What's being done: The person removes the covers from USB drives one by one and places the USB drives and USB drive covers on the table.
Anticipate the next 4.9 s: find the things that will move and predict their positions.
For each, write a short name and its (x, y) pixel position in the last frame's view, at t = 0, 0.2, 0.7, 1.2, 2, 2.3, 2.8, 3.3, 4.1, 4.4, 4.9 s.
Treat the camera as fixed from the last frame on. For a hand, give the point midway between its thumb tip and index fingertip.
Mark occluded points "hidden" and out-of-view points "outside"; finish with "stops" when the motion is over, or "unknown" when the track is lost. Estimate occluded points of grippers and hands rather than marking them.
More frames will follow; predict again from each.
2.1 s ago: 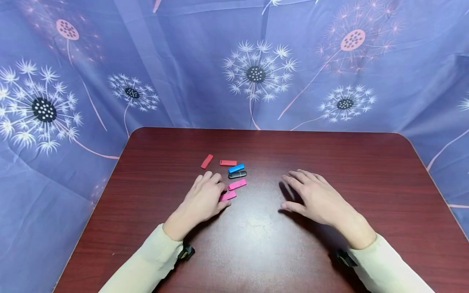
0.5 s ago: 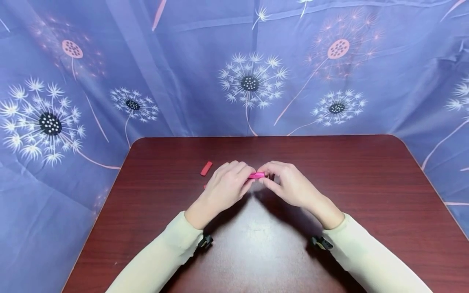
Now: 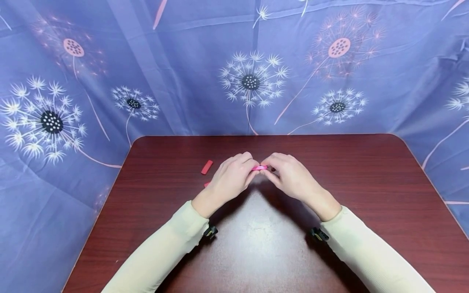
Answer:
pink USB drive: (256, 168) (257, 168) (256, 169) (256, 170) (256, 171) (255, 171) (253, 167) (246, 168) (235, 178) (237, 175) (244, 165)
pink USB cap: (265, 168) (265, 168) (264, 169) (264, 170) (265, 170) (265, 170) (271, 166) (279, 157) stops
left hand: (261, 169) (260, 170) (262, 172) (261, 173) (261, 174) (261, 173) (258, 169) (252, 171) (239, 178) (241, 176) (248, 166)
right hand: (263, 171) (263, 171) (263, 172) (264, 172) (265, 173) (264, 173) (270, 169) (278, 158) (283, 155) stops

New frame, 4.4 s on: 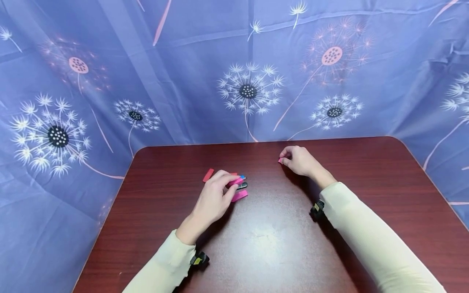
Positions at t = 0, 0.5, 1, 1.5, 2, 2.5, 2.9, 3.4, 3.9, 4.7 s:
pink USB drive: (237, 181) (244, 171) (256, 159) (268, 157) stops
left hand: (242, 183) (248, 172) (258, 160) (270, 156) (272, 156) (269, 154) (261, 155) (253, 167) (244, 182) (241, 197)
right hand: (283, 160) (284, 158) (290, 162) (294, 176) (298, 184) (293, 186) (289, 185) (287, 183) (284, 182) (281, 182)

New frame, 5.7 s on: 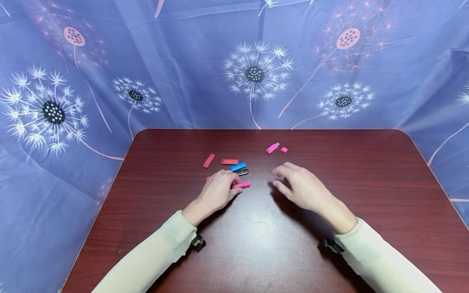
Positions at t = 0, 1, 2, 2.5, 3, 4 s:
pink USB drive: (240, 186) (252, 189) (256, 201) (258, 203) (258, 198) (259, 191)
pink USB cap: (248, 185) (261, 189) (266, 201) (267, 202) (268, 198) (271, 190)
left hand: (244, 189) (258, 193) (264, 204) (265, 205) (265, 201) (264, 193)
right hand: (276, 178) (260, 193) (264, 205) (264, 206) (266, 201) (272, 195)

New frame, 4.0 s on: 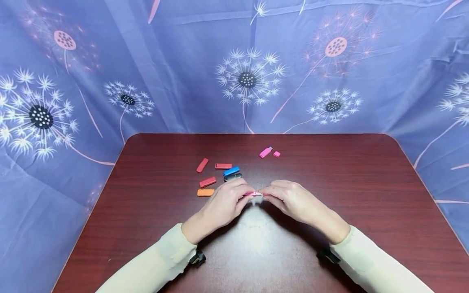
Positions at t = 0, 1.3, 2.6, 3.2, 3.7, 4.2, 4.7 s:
pink USB drive: (252, 195) (256, 178) (282, 161) stops
pink USB cap: (264, 194) (293, 173) (303, 176) (301, 170) (297, 165) (292, 164) (290, 164)
left hand: (257, 196) (261, 182) (283, 161) (283, 160) (277, 162) (262, 168) (242, 172)
right hand: (265, 198) (294, 176) (304, 178) (301, 172) (299, 166) (295, 164) (293, 163)

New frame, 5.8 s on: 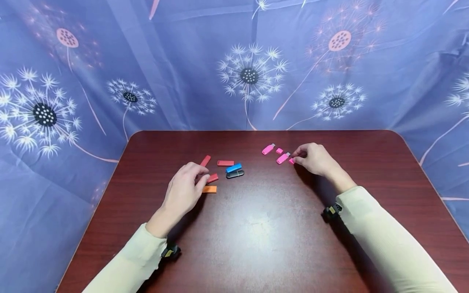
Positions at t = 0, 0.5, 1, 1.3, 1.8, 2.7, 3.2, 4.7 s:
orange USB drive: (207, 190) (207, 190) (207, 190) (207, 190) (206, 188) (214, 185) (229, 183) (255, 185)
orange USB cap: (215, 189) (215, 189) (215, 189) (215, 189) (214, 187) (222, 185) (237, 183) (264, 185)
left hand: (211, 175) (210, 178) (210, 184) (211, 187) (211, 189) (221, 189) (236, 187) (261, 189)
right hand: (296, 158) (298, 157) (295, 164) (292, 170) (290, 182) (282, 186) (273, 187) (263, 189)

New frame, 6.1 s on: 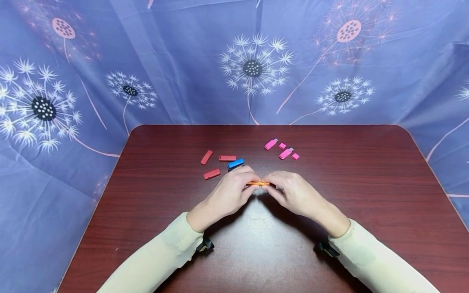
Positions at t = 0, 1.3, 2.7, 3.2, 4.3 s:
orange USB drive: (257, 183) (259, 186) (256, 155) stops
orange USB cap: (267, 184) (270, 186) (287, 184) (288, 184) (283, 183)
left hand: (263, 186) (265, 187) (259, 156) (260, 153) (259, 150)
right hand: (265, 187) (268, 189) (289, 188) (289, 188) (285, 185)

